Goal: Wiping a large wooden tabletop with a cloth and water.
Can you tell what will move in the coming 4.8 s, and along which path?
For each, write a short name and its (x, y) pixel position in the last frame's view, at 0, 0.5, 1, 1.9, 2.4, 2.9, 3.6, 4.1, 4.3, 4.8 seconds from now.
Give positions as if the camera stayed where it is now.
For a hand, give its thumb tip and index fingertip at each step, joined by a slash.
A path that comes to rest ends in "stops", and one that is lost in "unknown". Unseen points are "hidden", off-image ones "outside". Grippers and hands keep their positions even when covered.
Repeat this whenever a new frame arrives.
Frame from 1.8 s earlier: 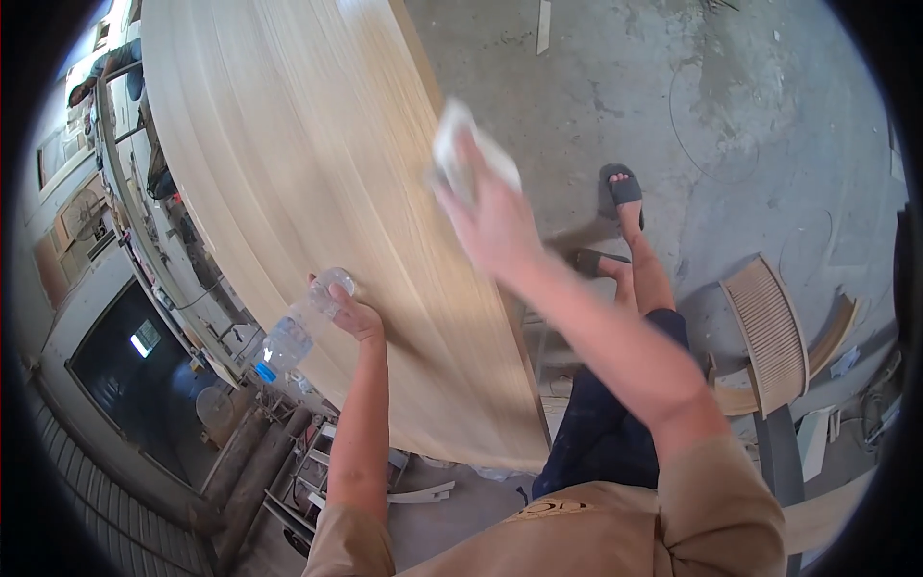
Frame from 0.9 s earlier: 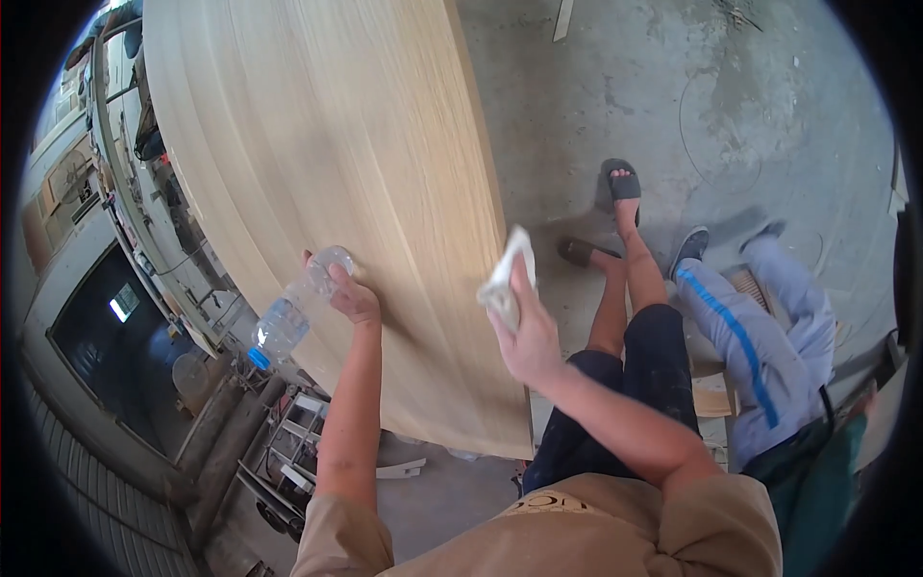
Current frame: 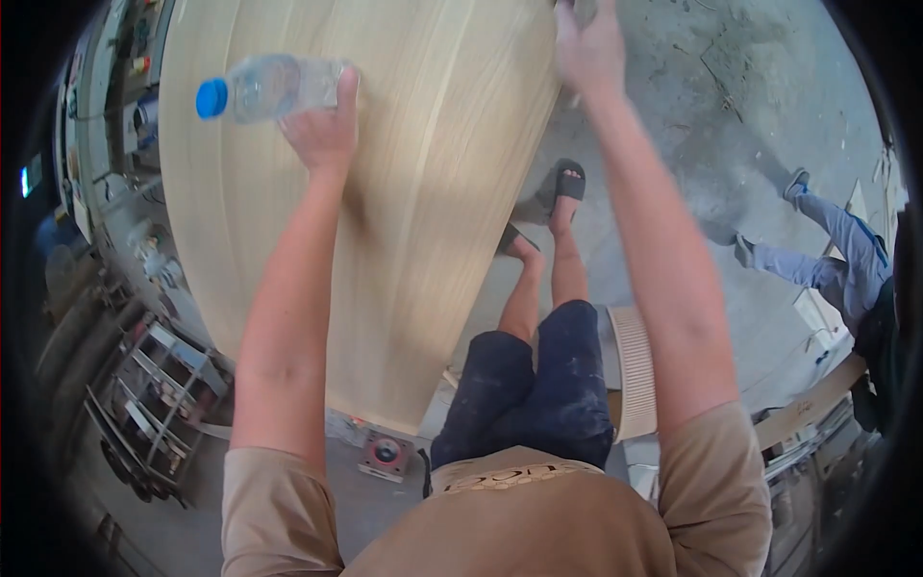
clear plastic water bottle with blue cap: (280, 87) (288, 89) (312, 84) (299, 172) (296, 191) (287, 183) (292, 178) (281, 174) (288, 156) (282, 175)
white cloth: (514, 130) (489, 198) (509, 167) hidden outside (525, 129) (555, 2) outside outside outside
left hand: (347, 77)/(314, 69) (354, 80)/(313, 74) (371, 82)/(313, 73) (353, 124)/(318, 114) (351, 136)/(315, 127) (349, 127)/(312, 118) (349, 128)/(312, 116) (342, 125)/(307, 116) (350, 115)/(316, 105) (343, 127)/(309, 120)
right hand: (543, 32)/(581, 1) (490, 247)/(466, 197) (483, 209)/(475, 153) unknown

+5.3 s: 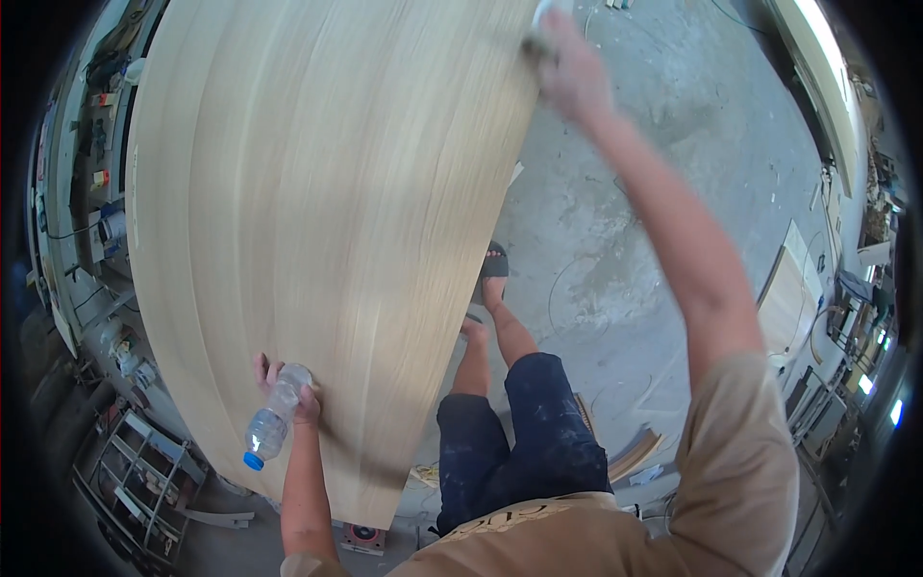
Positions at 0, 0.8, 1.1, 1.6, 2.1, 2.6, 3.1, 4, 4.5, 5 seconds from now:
clear plastic water bottle with blue cap: (275, 417) (271, 428) (263, 416) (242, 369) (310, 451) (383, 514) (498, 528) (522, 549) (528, 543) (518, 427)
white cloth: (544, 32) (493, 193) (457, 336) (424, 448) (414, 506) (487, 482) (585, 463) (576, 502) (580, 495) (606, 425)
left hand: (307, 386)/(279, 365) (304, 390)/(274, 368) (307, 376)/(279, 360) (294, 357)/(274, 340) (293, 358)/(270, 343) (420, 515)/(392, 498) (510, 542)/(480, 522) (532, 567)/(491, 552) (538, 562)/(496, 550) (536, 456)/(501, 418)
right hand: (537, 67)/(537, 26) (506, 226)/(486, 173) (463, 377)/(441, 338) (422, 471)/(405, 452) (422, 511)/(412, 504) (491, 479)/(485, 450) (608, 458)/(587, 435) (591, 495)/(569, 475) (606, 483)/(579, 464) (651, 384)/(602, 371)

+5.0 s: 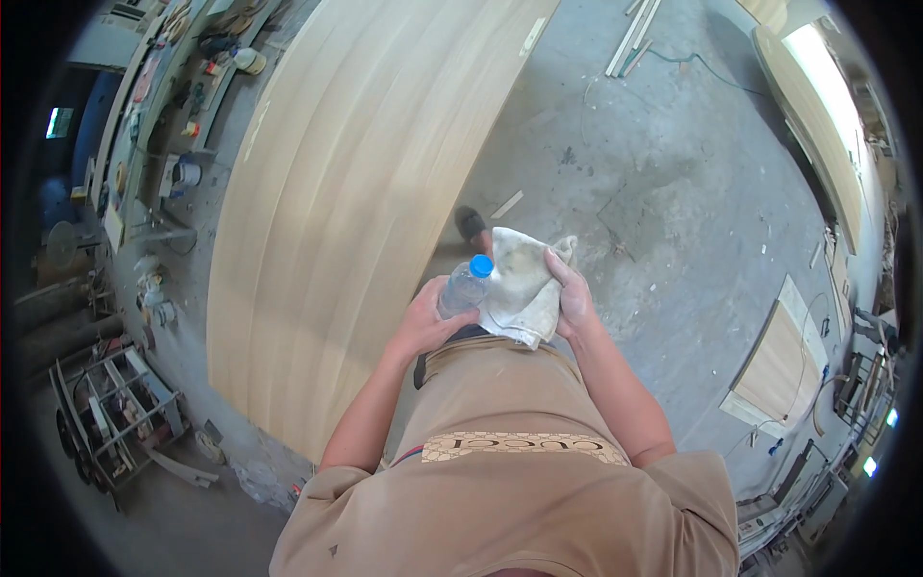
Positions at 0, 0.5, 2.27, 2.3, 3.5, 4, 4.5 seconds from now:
clear plastic water bottle with blue cap: (466, 286) (436, 94) (410, 42) (410, 41) (413, 45) (419, 54) (425, 56)
white cloth: (524, 286) (615, 174) (558, 19) (553, 21) (547, 25) (553, 19) outside
left hand: (475, 312)/(457, 281) (458, 103)/(433, 92) (449, 38)/(424, 40) (449, 37)/(424, 39) (449, 39)/(425, 40) (450, 46)/(429, 43) (452, 51)/(430, 48)
right hand: (549, 246)/(521, 245) (660, 149)/(634, 143) (550, 27)/(556, 11) (543, 36)/(549, 14) (535, 41)/(547, 18) (541, 28)/(557, 11) outside

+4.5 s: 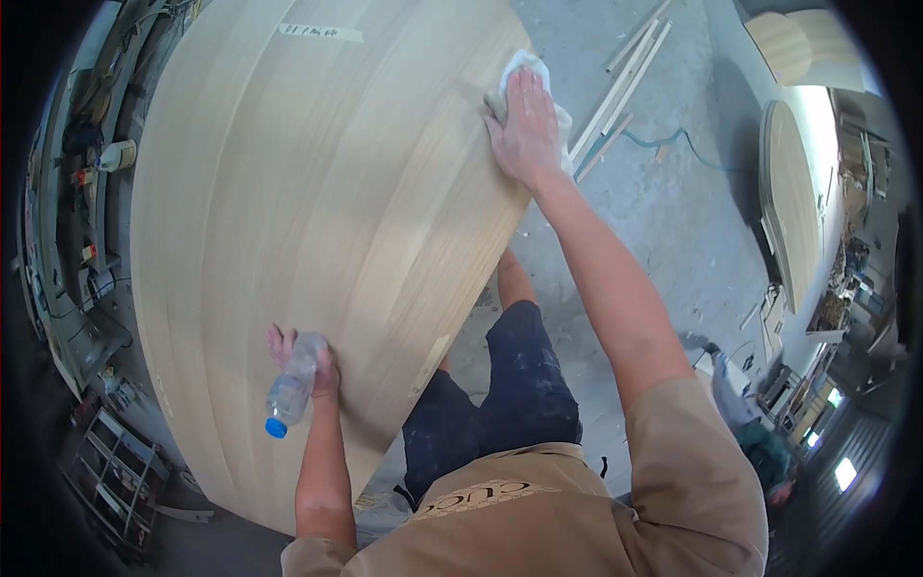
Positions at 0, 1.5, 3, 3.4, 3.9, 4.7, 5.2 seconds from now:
clear plastic water bottle with blue cap: (294, 384) (206, 236) (231, 229) (221, 224) (205, 219) (182, 220) (206, 229)
white cloth: (528, 95) (538, 126) (525, 169) (501, 26) (512, 61) (527, 190) (502, 10)
left hand: (323, 342)/(293, 328) (245, 201)/(224, 196) (279, 182)/(249, 180) (271, 177)/(240, 178) (256, 176)/(227, 180) (233, 182)/(220, 187) (256, 185)/(227, 187)
right hand: (487, 111)/(518, 71) (522, 158)/(535, 102) (487, 197)/(490, 137) (494, 49)/(509, 11) (504, 65)/(529, 38) (510, 208)/(527, 188) (479, 14)/outside

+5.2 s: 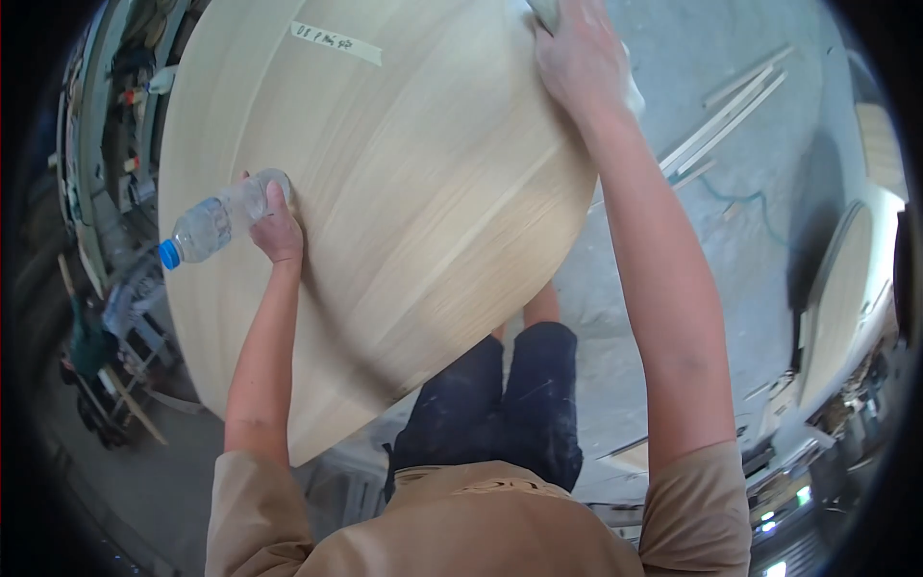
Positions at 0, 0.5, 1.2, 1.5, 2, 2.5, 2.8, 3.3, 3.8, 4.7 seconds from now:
clear plastic water bottle with blue cap: (222, 219) (263, 222) (257, 253) (256, 263) (256, 262) (252, 260) (252, 258) (267, 258) (251, 258) (254, 244)
white cloth: (577, 32) (562, 67) outside outside (558, 18) (524, 31) outside outside (588, 64) outside
left hand: (273, 182)/(248, 174) (304, 185)/(274, 179) (296, 198)/(267, 187) (295, 205)/(268, 195) (293, 207)/(268, 197) (295, 202)/(268, 190) (295, 197)/(270, 187) (304, 202)/(274, 191) (296, 207)/(270, 194) (286, 207)/(256, 202)
right hand: (545, 33)/outside (520, 114)/(519, 46) outside (548, 37)/outside (566, 53)/outside (530, 94)/(474, 49) (385, 19)/outside (482, 20)/outside (562, 54)/(579, 38) outside

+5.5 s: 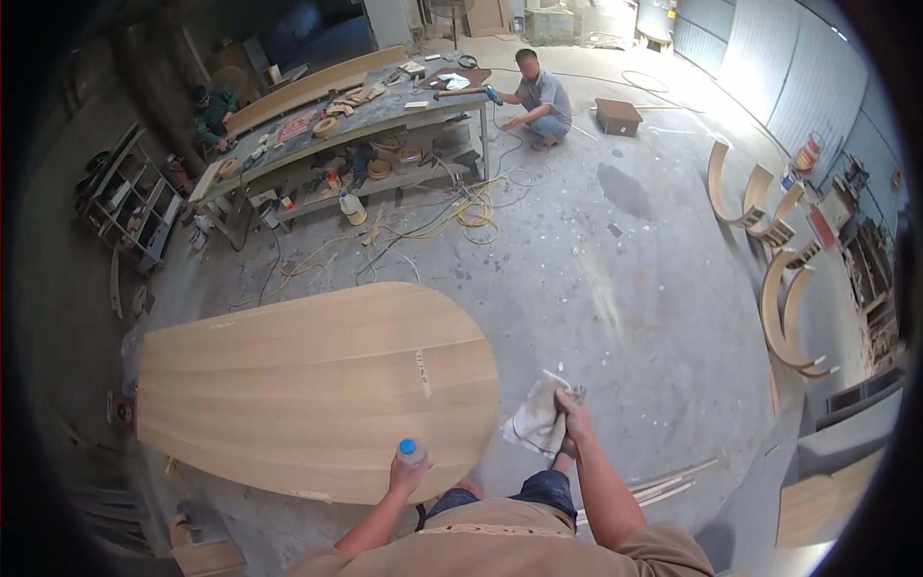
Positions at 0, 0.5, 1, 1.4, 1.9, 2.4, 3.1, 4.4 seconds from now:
clear plastic water bottle with blue cap: (411, 457) (523, 412) (587, 404) (587, 399) (581, 408) (499, 424) (357, 379) (366, 393)
white cloth: (539, 415) (604, 387) (617, 389) (616, 388) (609, 398) (575, 402) (498, 392) (473, 337)
left hand: (434, 460)/(419, 449) (544, 434)/(512, 412) (598, 424)/(564, 412) (597, 421)/(563, 410) (593, 429)/(554, 414) (522, 427)/(501, 413) (378, 371)/(359, 372) (392, 376)/(372, 372)
right hand: (558, 392)/(551, 390) (620, 356)/(598, 362) (632, 356)/(610, 360) (630, 356)/(611, 358) (620, 364)/(602, 371) (585, 368)/(568, 377) (499, 412)/(487, 380) (461, 346)/(463, 318)

